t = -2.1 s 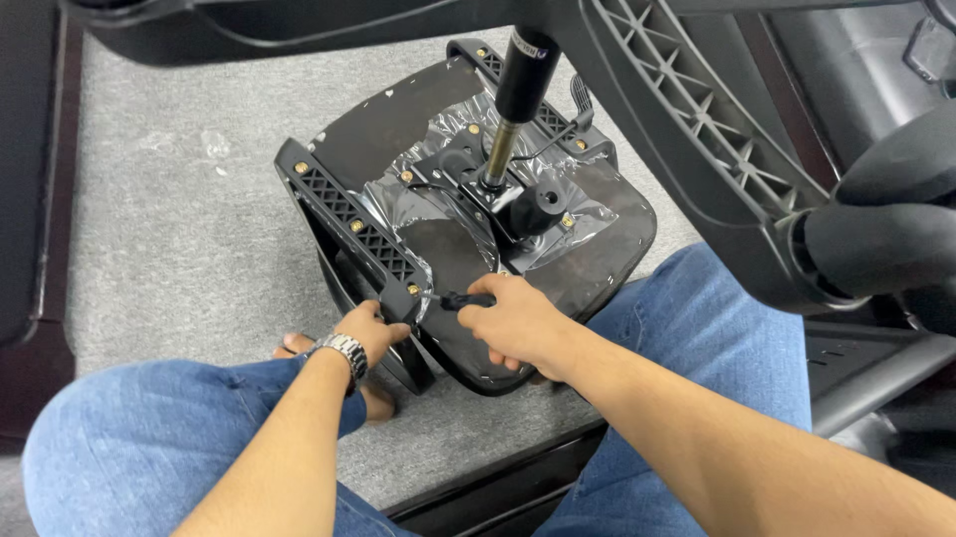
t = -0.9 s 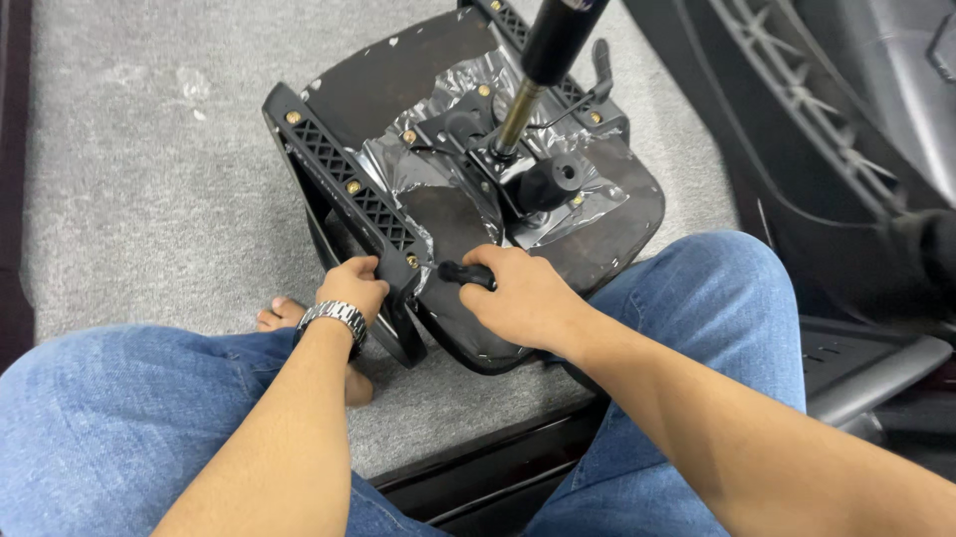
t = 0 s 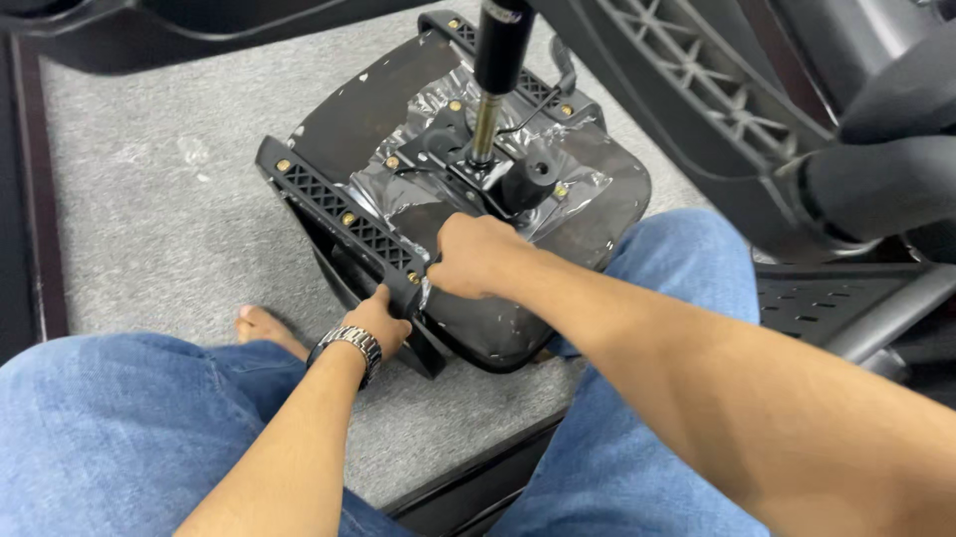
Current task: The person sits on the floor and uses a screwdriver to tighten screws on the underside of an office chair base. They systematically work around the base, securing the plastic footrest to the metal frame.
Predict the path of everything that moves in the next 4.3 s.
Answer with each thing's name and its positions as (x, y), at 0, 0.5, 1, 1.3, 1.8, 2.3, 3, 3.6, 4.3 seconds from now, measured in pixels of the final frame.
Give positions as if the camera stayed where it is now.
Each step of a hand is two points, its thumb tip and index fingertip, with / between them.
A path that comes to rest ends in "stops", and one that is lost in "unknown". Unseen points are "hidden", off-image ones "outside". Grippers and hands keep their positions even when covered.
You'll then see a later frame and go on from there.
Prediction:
black-handled screwdriver: (435, 268) (438, 265) (439, 268) (415, 289) (431, 275) (444, 276) (453, 269) (447, 282) (450, 268)
left hand: (405, 326)/(389, 297) (414, 324)/(405, 294) (412, 325)/(412, 304) (440, 296)/(430, 269) (442, 290)/(450, 275) (458, 280)/(450, 265) (460, 288)/(455, 261) (455, 290)/(458, 270) (452, 291)/(463, 265)
right hand: (437, 275)/(454, 270) (465, 270)/(445, 263) (464, 265)/(464, 265) (441, 301)/(441, 289) (446, 293)/(467, 296) (441, 287)/(438, 275) (446, 300)/(457, 271) (443, 298)/(433, 281) (447, 286)/(453, 269)

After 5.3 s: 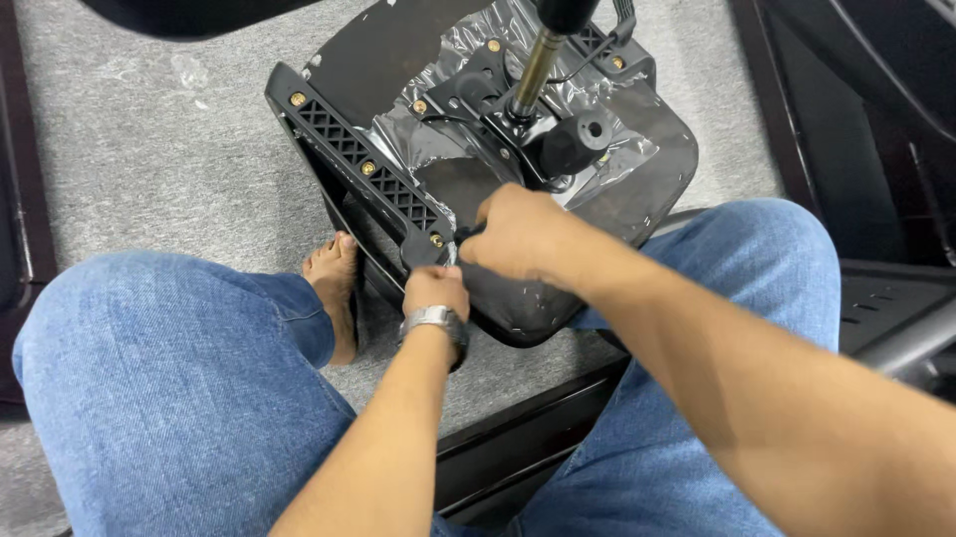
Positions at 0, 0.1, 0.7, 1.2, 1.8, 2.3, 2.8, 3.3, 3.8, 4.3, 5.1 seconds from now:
black office chair: (500, 145) (500, 145) (466, 139) (431, 146) (417, 147) (406, 149) (421, 150) (404, 151) (405, 144) (399, 151) (415, 148)
left hand: (458, 262)/(450, 273) (455, 252)/(468, 266) (454, 224)/(477, 225) (462, 229)/(479, 231) (453, 232)/(469, 227) (451, 234)/(468, 227) (454, 234)/(471, 233) (453, 235)/(469, 229) (465, 238)/(480, 234) stops
right hand: (463, 247)/(481, 220) (472, 247)/(485, 230) (438, 225)/(472, 245) (491, 247)/(500, 231) (472, 240)/(476, 234) (413, 240)/(403, 199) (473, 236)/(479, 237) (473, 246)/(490, 236) (454, 237)/(465, 248) (491, 235)/(493, 226) (501, 241)/(458, 230)

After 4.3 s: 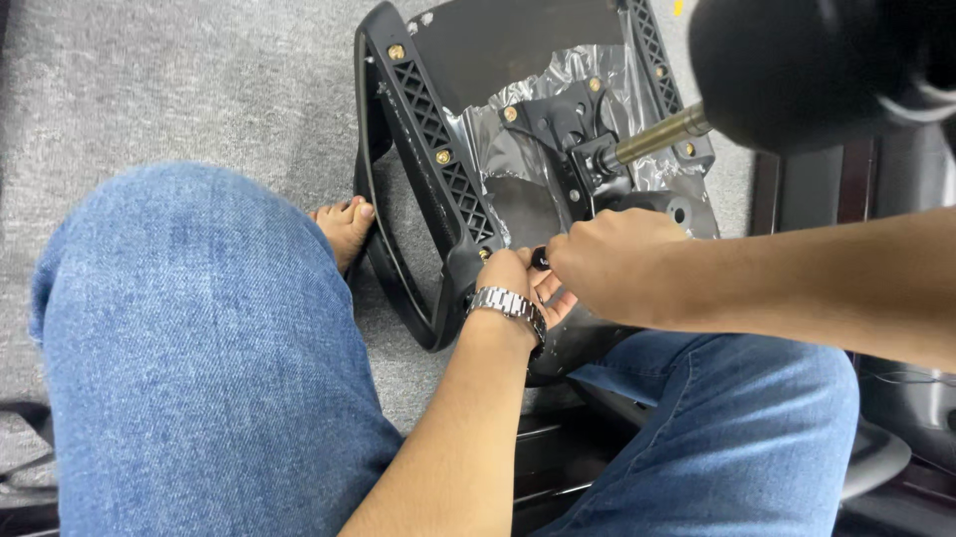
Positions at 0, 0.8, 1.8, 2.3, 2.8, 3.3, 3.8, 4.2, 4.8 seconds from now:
black-handled screwdriver: (542, 258) (541, 258) (557, 249) (560, 252) (541, 263) (552, 251) (566, 256) (545, 246) (545, 278)
black office chair: (565, 178) (572, 178) (571, 174) (570, 177) (570, 179) (570, 169) (583, 170) (566, 175) (567, 189)
left hand: (530, 257)/(547, 249) (523, 255)/(544, 251) (519, 239)/(536, 247) (522, 244)/(540, 246) (523, 253)/(536, 252) (522, 246)/(537, 241) (526, 248)/(541, 251) (517, 229)/(541, 239) (537, 243)/(550, 241)
right hand: (594, 283)/(590, 270) (601, 292)/(550, 258) (575, 281)/(571, 250) (548, 266)/(564, 264) (608, 299)/(582, 271) (560, 277)/(557, 264) (547, 287)/(545, 229) (602, 273)/(551, 246) (592, 313)/(544, 274)

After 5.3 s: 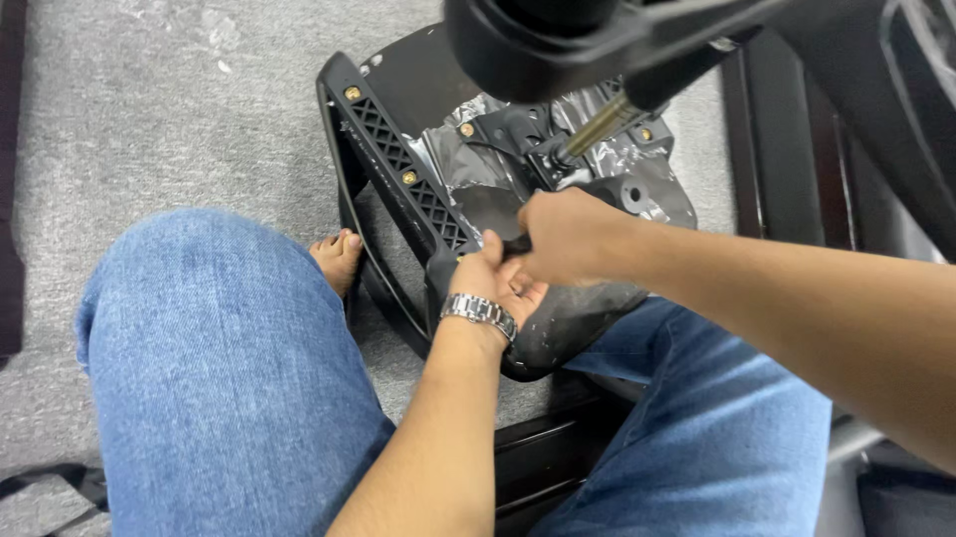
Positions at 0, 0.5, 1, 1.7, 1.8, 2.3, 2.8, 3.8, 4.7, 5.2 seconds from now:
black-handled screwdriver: (517, 245) (518, 245) (500, 236) (507, 225) (509, 237) (511, 223) (508, 215) (495, 228) (494, 210) (484, 226)
black office chair: (524, 180) (519, 175) (520, 162) (524, 157) (519, 164) (537, 172) (530, 165) (526, 167) (559, 163) (559, 163)
left hand: (489, 238)/(517, 247) (494, 235)/(499, 235) (489, 229)/(498, 231) (478, 221)/(504, 235) (491, 212)/(505, 218) (491, 210)/(508, 217) (480, 217)/(497, 220) (485, 191)/(498, 198) (508, 220)/(495, 189) (494, 238)/(490, 225)
right hand: (531, 271)/(536, 243) (506, 261)/(501, 239) (502, 260)/(496, 233) (531, 238)/(511, 222) (529, 246)/(498, 231) (521, 253)/(523, 223) (517, 241)/(516, 211) (507, 213)/(527, 178) (512, 194)/(541, 179) (496, 228)/(531, 203)

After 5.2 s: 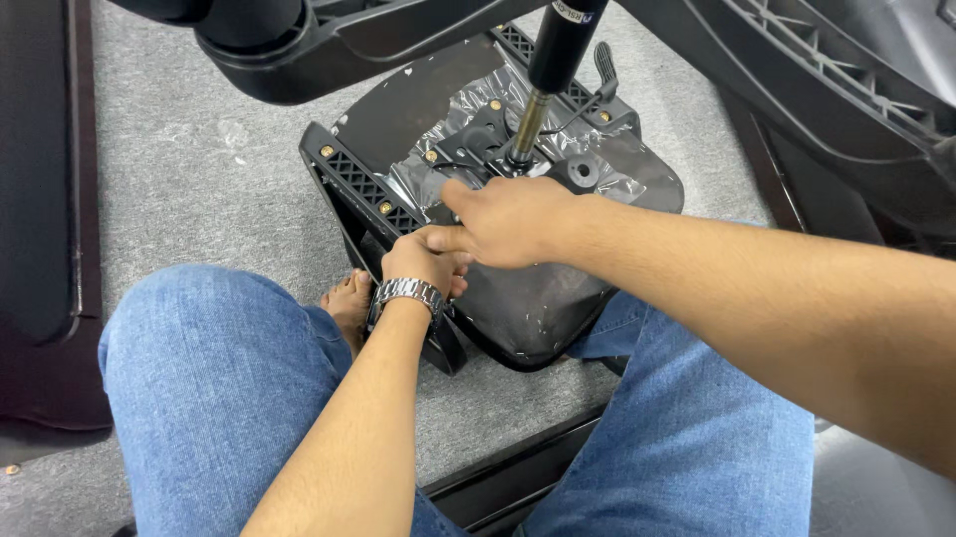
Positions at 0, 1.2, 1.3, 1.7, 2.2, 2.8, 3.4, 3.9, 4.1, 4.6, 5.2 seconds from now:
black-handled screwdriver: (447, 246) (444, 240) (444, 236) (454, 228) (444, 206) (450, 194) (444, 194) (447, 220) (448, 216) (453, 195) (451, 196)
left hand: (466, 256)/(463, 246) (458, 243)/(457, 233) (461, 247)/(463, 230) (468, 246)/(452, 228) (451, 245)/(443, 213) (453, 243)/(440, 212) (456, 246)/(437, 209) (458, 244)/(447, 202) (459, 239)/(451, 209) (453, 240)/(442, 191) (451, 237)/(442, 195)
right hand: (442, 242)/(477, 215) (438, 225)/(463, 204) (450, 230)/(468, 212) (462, 227)/(491, 199) (456, 224)/(460, 204) (429, 208)/(429, 177) (454, 214)/(458, 193) (455, 203)/(466, 203) (461, 214)/(456, 219) (458, 206)/(441, 196) (462, 208)/(441, 193)

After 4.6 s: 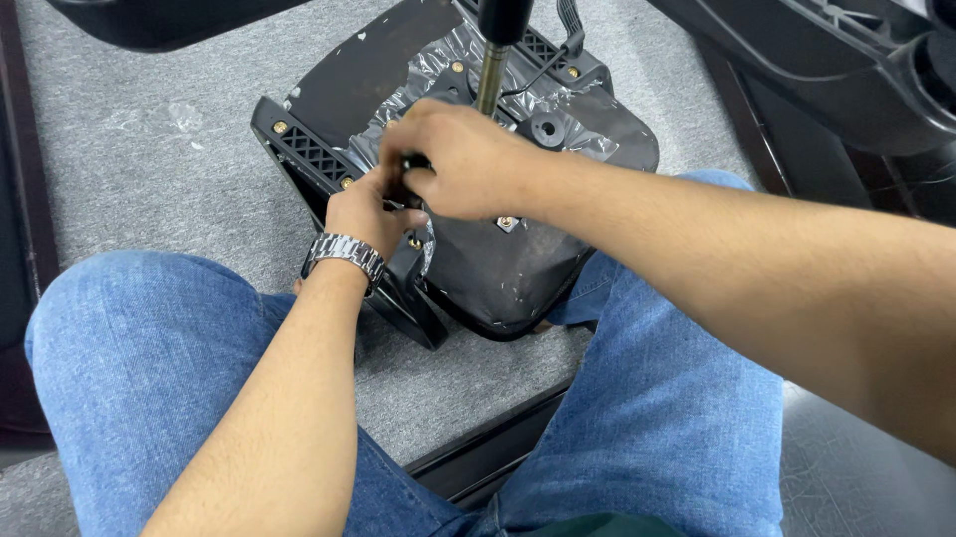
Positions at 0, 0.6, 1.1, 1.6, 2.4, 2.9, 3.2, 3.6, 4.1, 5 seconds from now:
left hand: (421, 221)/(404, 173) (418, 218)/(405, 177) (433, 223)/(418, 186) (417, 208)/(412, 176) (432, 218)/(423, 178) (429, 216)/(419, 181) (424, 212)/(416, 180) (423, 213)/(417, 180) (425, 220)/(417, 186) (416, 214)/(413, 174)
right hand: (406, 180)/(388, 172) (412, 183)/(388, 170) (409, 194)/(404, 187) (437, 178)/(414, 190) (416, 169)/(429, 139) (407, 171)/(413, 137) (429, 184)/(423, 185) (427, 157)/(441, 153) (419, 178)/(403, 155) (416, 171)/(408, 149)

